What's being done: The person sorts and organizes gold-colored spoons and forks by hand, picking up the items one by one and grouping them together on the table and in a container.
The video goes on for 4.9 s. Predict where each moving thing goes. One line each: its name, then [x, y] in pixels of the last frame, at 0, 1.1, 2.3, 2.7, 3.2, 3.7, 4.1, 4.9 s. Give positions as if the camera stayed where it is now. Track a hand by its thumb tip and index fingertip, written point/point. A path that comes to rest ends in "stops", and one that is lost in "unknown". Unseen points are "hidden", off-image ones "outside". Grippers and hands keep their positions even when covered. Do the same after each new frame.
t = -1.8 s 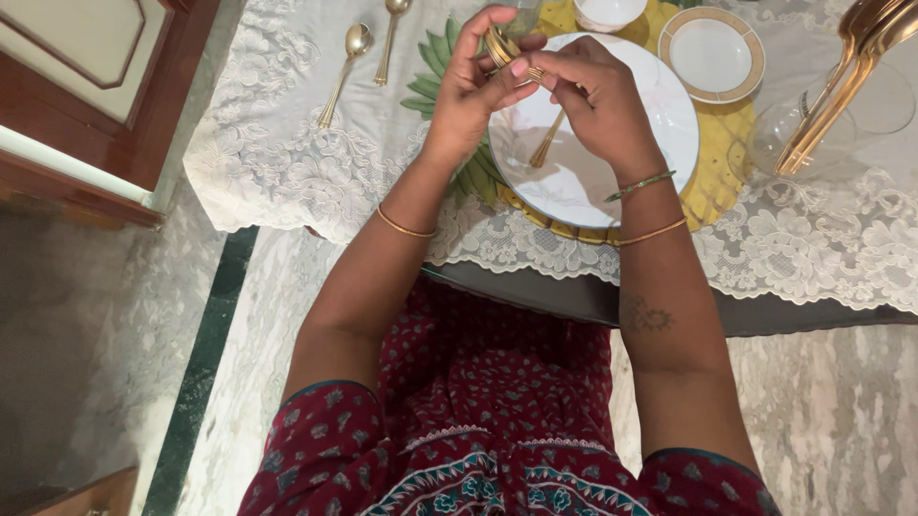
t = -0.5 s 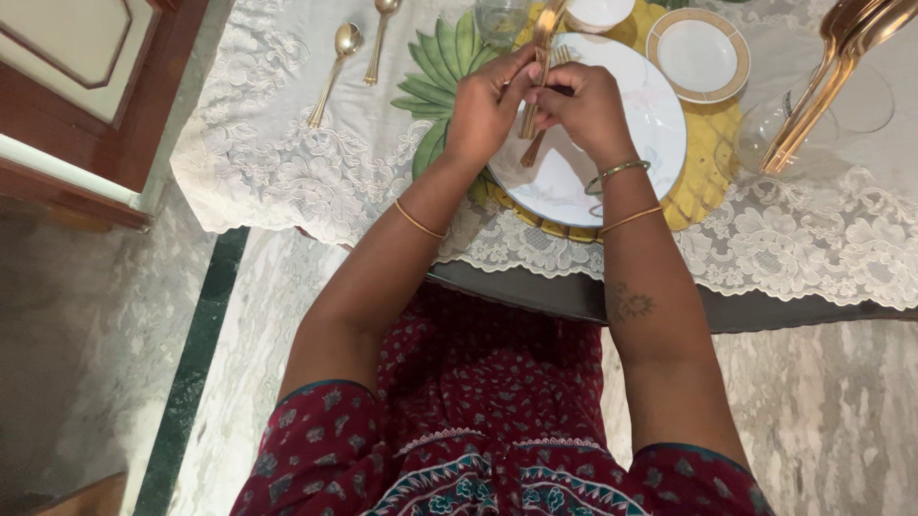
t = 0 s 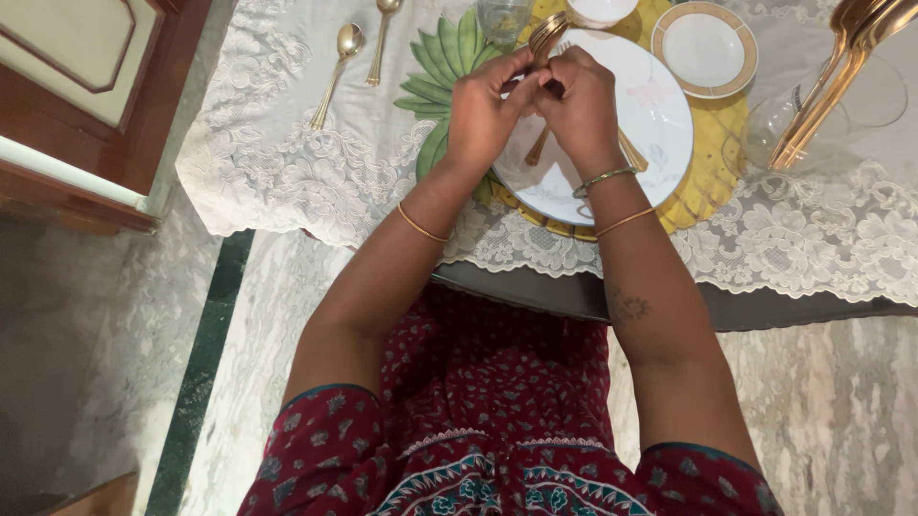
bundle of gold spoons: [535, 54] [533, 70] [506, 73] [508, 73] [508, 70] [520, 56] [527, 49] [512, 56]
left hand: [542, 76]/[529, 48] [533, 86]/[538, 69] [496, 54]/[517, 42] [497, 53]/[518, 44] [503, 51]/[518, 44] [403, 23]/[391, 6] [391, 35]/[382, 28] [503, 69]/[515, 70]
right hand: [536, 88]/[547, 80] [524, 107]/[519, 105] [521, 95]/[499, 92] [516, 100]/[500, 91] [509, 103]/[509, 92] [519, 87]/[513, 88] [527, 79]/[520, 75] [521, 93]/[514, 80]

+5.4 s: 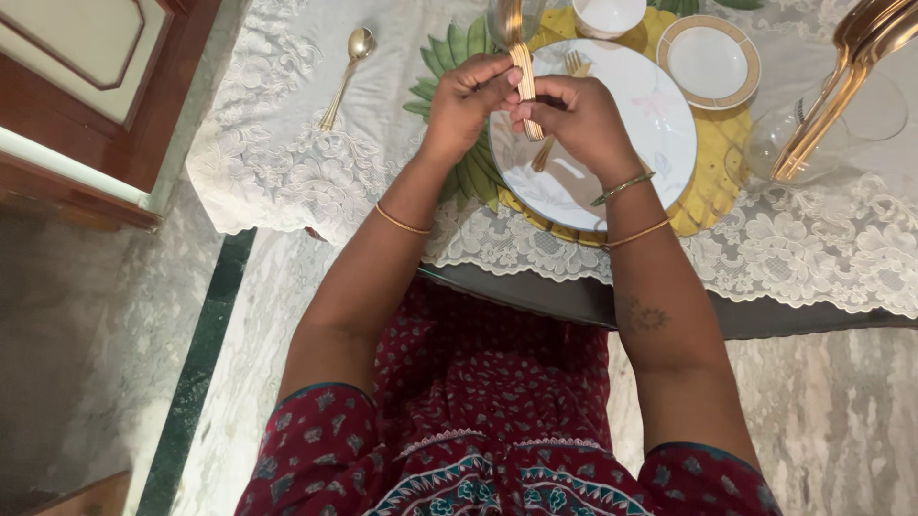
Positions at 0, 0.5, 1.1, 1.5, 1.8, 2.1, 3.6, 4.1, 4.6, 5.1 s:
bundle of gold spoons: [522, 66] [513, 65] [514, 75] [511, 74] [510, 74] [510, 74] [530, 104] [525, 100] [517, 78] [518, 79]
left hand: [513, 75]/[521, 65] [502, 66]/[478, 8] [515, 79]/[501, 11] [511, 74]/[495, 14] [516, 79]/[491, 5] [513, 77]/[500, 18] [522, 96]/[527, 38] [517, 85]/[515, 38] [515, 77]/[504, 22] [529, 91]/[521, 37]
right hand: [521, 109]/[511, 99] [520, 113]/[514, 104] [527, 118]/[533, 114] [529, 120]/[535, 115] [530, 114]/[536, 100] [530, 115]/[533, 99] [543, 133]/[535, 129] [531, 130]/[530, 120] [529, 104]/[528, 95] [535, 108]/[539, 105]

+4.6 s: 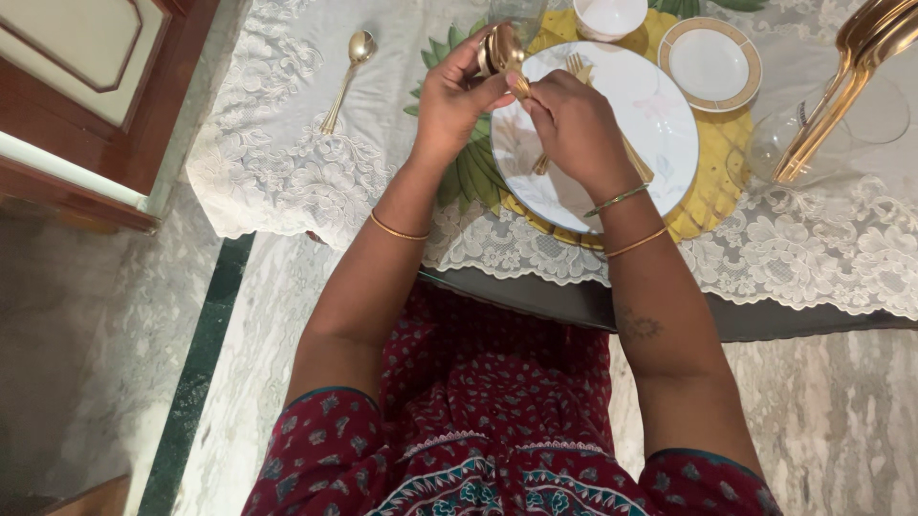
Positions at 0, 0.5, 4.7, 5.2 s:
bundle of gold spoons: [515, 79] [515, 80] outside outside
left hand: [512, 78]/[500, 23] [527, 92]/[517, 38] outside outside

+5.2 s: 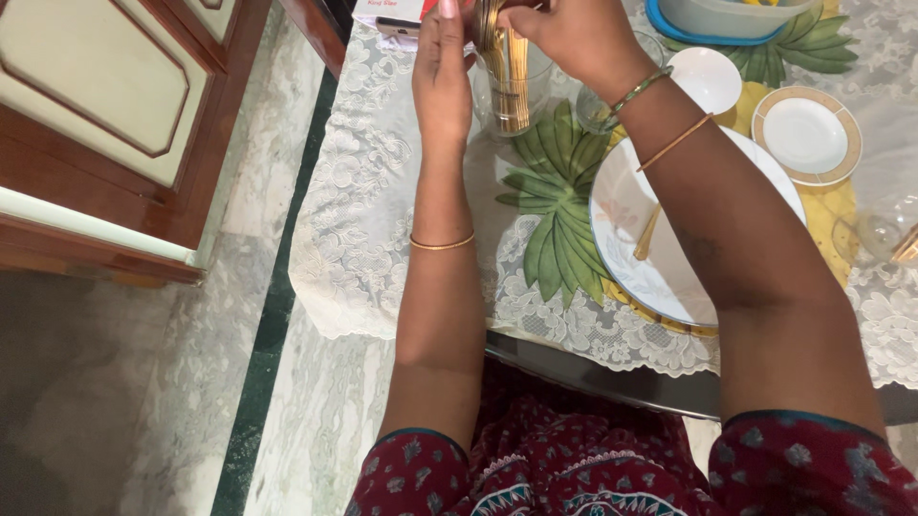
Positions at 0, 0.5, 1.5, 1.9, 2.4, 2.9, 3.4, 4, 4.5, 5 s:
bundle of gold spoons: [508, 60] [549, 79] stops
small gold spoon: hidden hidden [454, 143] [739, 169] [716, 164] [739, 142] [746, 142] [768, 130] [706, 96] [463, 78]
left hand: [443, 12]/[467, 11] [427, 15]/[449, 2] [480, 97]/[465, 96] [745, 118]/[750, 109] [697, 118]/[704, 113] [706, 109]/[713, 113] [733, 166]/[734, 141] [720, 189]/[741, 146] [686, 136]/[706, 106] [430, 64]/[429, 67]

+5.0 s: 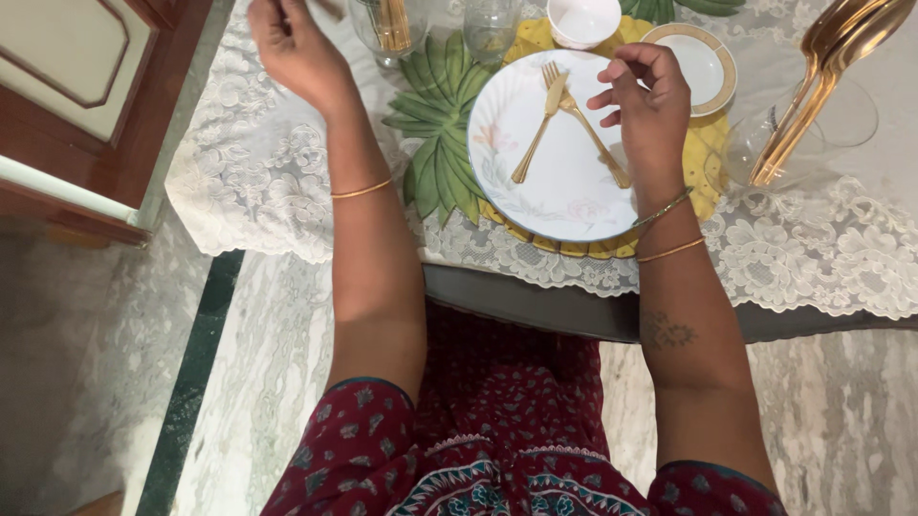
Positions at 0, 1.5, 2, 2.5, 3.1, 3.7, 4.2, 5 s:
small gold spoon: [327, 7] [546, 106] [553, 103] stops
right hand: [616, 63]/[618, 54] [560, 140]/[558, 136] [565, 138]/[566, 132] stops

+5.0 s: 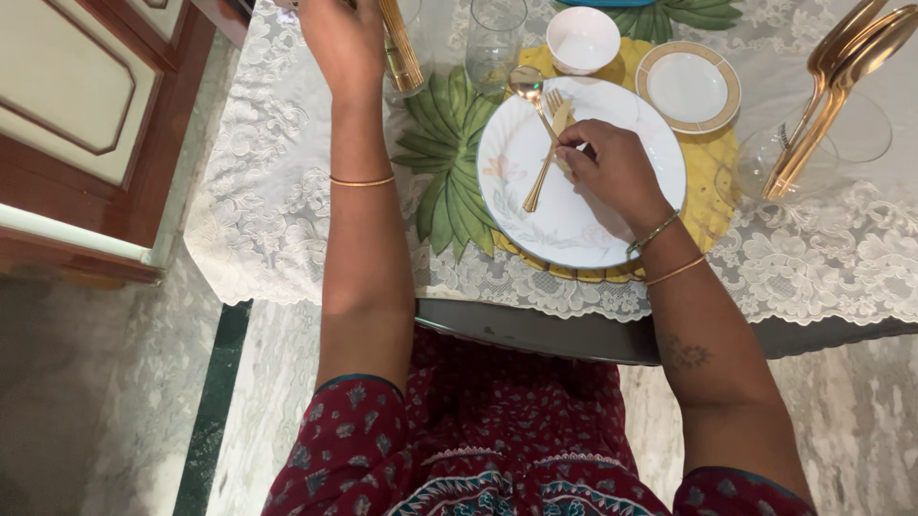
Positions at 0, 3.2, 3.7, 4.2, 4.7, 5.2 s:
gold fork: [555, 103] [555, 103] [590, 147] [609, 122] [597, 161] [591, 167]
small gold butter knife: [549, 158] [549, 158] [545, 157] [534, 99] [549, 131] [542, 140]
right hand: [560, 154]/[561, 147] [640, 91]/[644, 77] [600, 148]/[606, 143] [611, 138]/[620, 129] [606, 168]/[606, 156] [603, 167]/[602, 156]

